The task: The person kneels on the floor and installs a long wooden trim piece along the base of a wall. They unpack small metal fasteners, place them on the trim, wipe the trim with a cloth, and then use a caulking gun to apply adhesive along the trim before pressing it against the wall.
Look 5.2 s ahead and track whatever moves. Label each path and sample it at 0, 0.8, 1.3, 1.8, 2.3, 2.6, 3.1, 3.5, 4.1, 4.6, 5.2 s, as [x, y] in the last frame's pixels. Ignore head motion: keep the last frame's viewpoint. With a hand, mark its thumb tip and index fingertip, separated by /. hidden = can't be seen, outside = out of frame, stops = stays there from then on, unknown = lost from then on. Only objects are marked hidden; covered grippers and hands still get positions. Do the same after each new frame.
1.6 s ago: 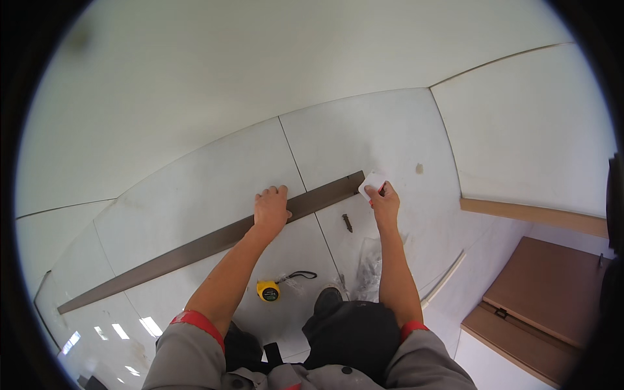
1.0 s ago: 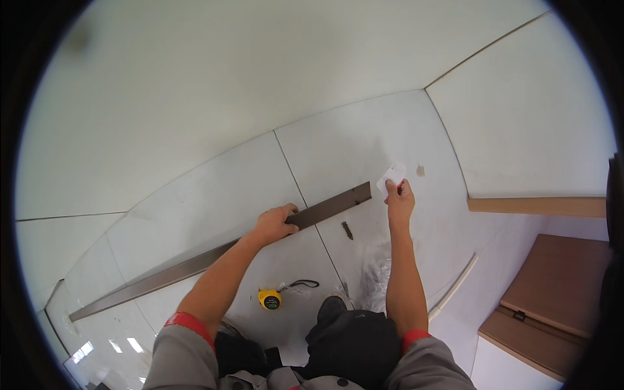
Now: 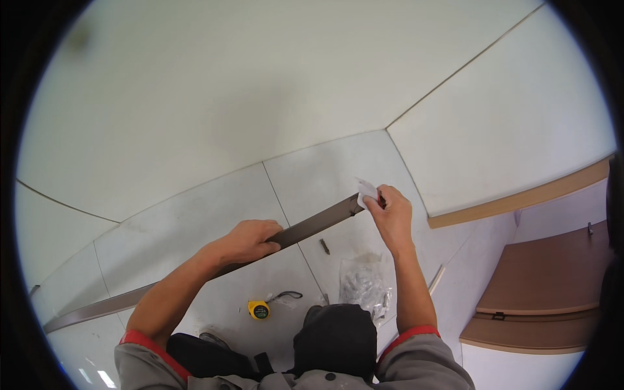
small white card with orange edge: [368, 192] [369, 212] [377, 205] [377, 207] [372, 211] [367, 214] [410, 212] [395, 191] [399, 188] [382, 190] [391, 212]
right hand: [368, 197]/[382, 200] [359, 212]/[362, 209] [375, 214]/[378, 213] [375, 216]/[377, 213] [371, 220]/[373, 217] [365, 226]/[366, 225] [395, 216]/[392, 210] [384, 196]/[384, 195] [389, 195]/[387, 192] [375, 197]/[375, 193] [369, 220]/[369, 212]

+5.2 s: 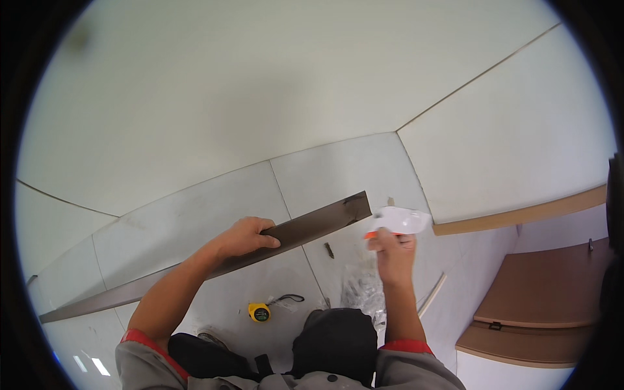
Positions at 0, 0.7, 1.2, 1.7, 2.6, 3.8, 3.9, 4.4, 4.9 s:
long dark brown trim strip: [226, 264] [121, 279] hidden hidden hidden hidden hidden hidden hidden
left hand: [278, 243]/[271, 241] [297, 258]/[286, 244] unknown
right hand: [377, 229]/[378, 220] [494, 271]/[489, 266] [475, 273]/[464, 264] unknown

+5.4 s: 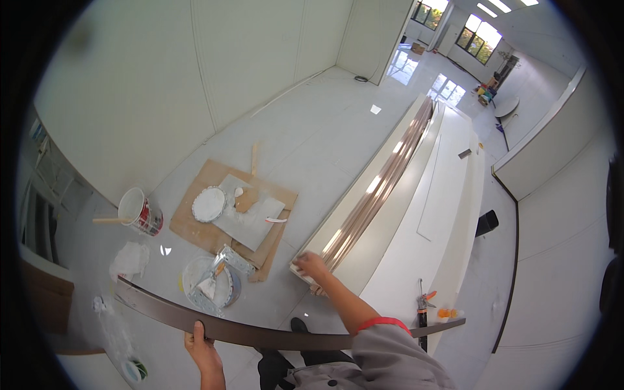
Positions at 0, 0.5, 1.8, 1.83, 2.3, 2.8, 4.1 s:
long dark brown trim strip: [278, 339] [264, 324] [506, 137] [501, 129] outside hidden outside
small white card with orange edge: [276, 220] hidden [170, 185] [170, 185] [170, 185] hidden hidden
left hand: [196, 321]/[199, 317] [162, 289]/[165, 283] [181, 276]/[189, 270] [181, 277]/[188, 272] [237, 335]/[245, 321] outside outside
right hand: [297, 262]/[300, 261] [332, 328]/[339, 327] [470, 319]/[449, 329] [469, 319]/[448, 328] unknown

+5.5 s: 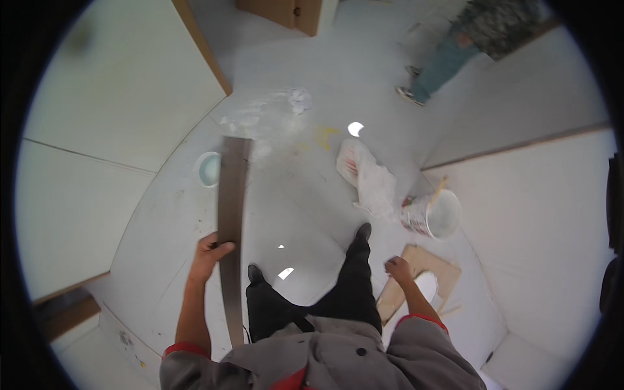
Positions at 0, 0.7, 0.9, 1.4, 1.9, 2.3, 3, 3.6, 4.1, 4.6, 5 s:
long dark brown trim strip: [231, 273] [306, 230] [313, 212] [314, 202] [312, 198] [320, 199] [322, 196] [322, 198] stops
white cloth with red print: [368, 178] [369, 183] [370, 182] [348, 178] [348, 175] [350, 175] [352, 169] [349, 170] [350, 168] [343, 156] [346, 157]
left hand: [227, 249]/[229, 243] [310, 219]/[306, 222] [312, 214]/[308, 216] [315, 198]/[317, 200] [316, 193]/[315, 196] [323, 194]/[324, 197] [323, 194]/[323, 200] [327, 186]/[327, 190] [327, 192]/[327, 195] [327, 195]/[327, 197] [325, 191]/[326, 185]
right hand: [379, 266]/[380, 267] [369, 207]/[381, 206] [371, 205]/[375, 204] [340, 178]/[341, 178] [339, 167]/[340, 165] [332, 173]/[334, 176] [351, 154]/[348, 156] [334, 169]/[332, 169] [337, 162]/[336, 164] [351, 148]/[351, 152] [333, 173]/[337, 169]

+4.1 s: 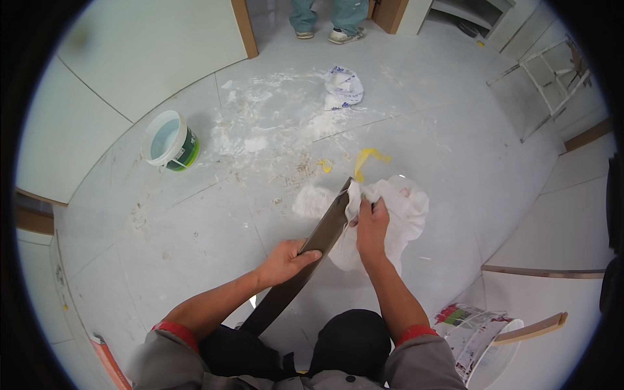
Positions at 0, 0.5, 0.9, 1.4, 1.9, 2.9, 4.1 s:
long dark brown trim strip: [302, 265] [305, 272] [296, 267] [308, 269] [292, 264] [303, 280] [304, 284]
white cloth with red print: [382, 218] [376, 196] [377, 197] [382, 200] [386, 209] [383, 220] [384, 221]
left hand: [317, 255]/[315, 259] [316, 261]/[316, 263] [313, 250]/[321, 237] [322, 260]/[333, 248] [306, 256]/[316, 246] [335, 251]/[340, 245] [332, 254]/[338, 245]
right hand: [363, 197]/[361, 202] [404, 179]/[400, 187] [347, 218]/[358, 211] [347, 203]/[355, 206] [404, 183]/[414, 180] [352, 223]/[360, 213] [350, 226]/[353, 220]

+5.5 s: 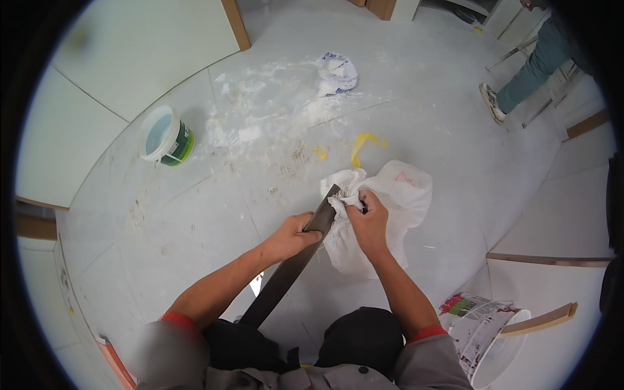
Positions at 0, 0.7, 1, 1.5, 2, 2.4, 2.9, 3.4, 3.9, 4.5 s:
long dark brown trim strip: [294, 260] [281, 255] [283, 257] [274, 266] [289, 270] [286, 275] [292, 268] [297, 275] [281, 269] [284, 273]
white cloth with red print: [382, 210] [377, 202] [368, 206] [365, 197] [370, 198] [363, 196] [370, 179] [357, 193] stops
left hand: [318, 235]/[323, 232] [308, 230]/[316, 225] [308, 230]/[317, 225] [301, 236]/[310, 226] [320, 236]/[328, 234] [317, 241]/[323, 239] [326, 232]/[328, 231] [329, 240]/[334, 236] [313, 237]/[318, 233] [318, 236]/[323, 236]
right hand: [344, 209]/[351, 207] [412, 206]/[411, 200] [357, 237]/[361, 230] [366, 203]/[372, 203] [331, 227]/[329, 225] [330, 236]/[327, 235] [342, 203]/[347, 195] [330, 216]/[328, 214] [386, 178]/[387, 174] [331, 221]/[334, 214]

